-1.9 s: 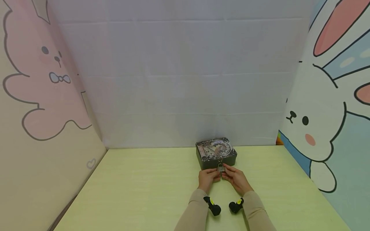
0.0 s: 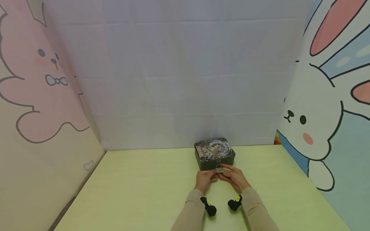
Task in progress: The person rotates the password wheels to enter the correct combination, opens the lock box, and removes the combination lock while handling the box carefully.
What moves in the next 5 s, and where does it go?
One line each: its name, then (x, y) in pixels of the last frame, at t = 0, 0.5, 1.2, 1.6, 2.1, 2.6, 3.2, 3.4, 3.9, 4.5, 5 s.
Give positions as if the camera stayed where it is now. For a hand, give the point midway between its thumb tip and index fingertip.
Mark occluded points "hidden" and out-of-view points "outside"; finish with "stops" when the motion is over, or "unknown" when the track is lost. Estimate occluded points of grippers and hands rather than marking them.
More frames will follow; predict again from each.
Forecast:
small silver combination padlock: (219, 169) (218, 170) (219, 169) (219, 168) (219, 168) (220, 168) (220, 169) (218, 169) (216, 169) (216, 176) (215, 181)
left hand: (216, 172) (215, 171) (216, 171) (216, 170) (216, 170) (216, 169) (215, 170) (214, 170) (212, 170) (212, 176) (211, 181)
right hand: (222, 168) (221, 168) (222, 167) (222, 167) (223, 167) (224, 166) (223, 167) (222, 167) (220, 167) (220, 172) (218, 177)

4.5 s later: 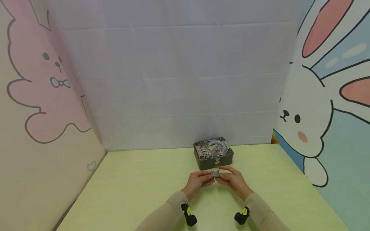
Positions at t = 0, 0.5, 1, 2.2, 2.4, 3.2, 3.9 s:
small silver combination padlock: (216, 174) (214, 179) (212, 189) (208, 221) (208, 225) (209, 228) hidden
left hand: (211, 174) (210, 179) (208, 189) (204, 221) (203, 226) outside unknown
right hand: (219, 171) (217, 175) (214, 186) (210, 216) (211, 221) outside unknown

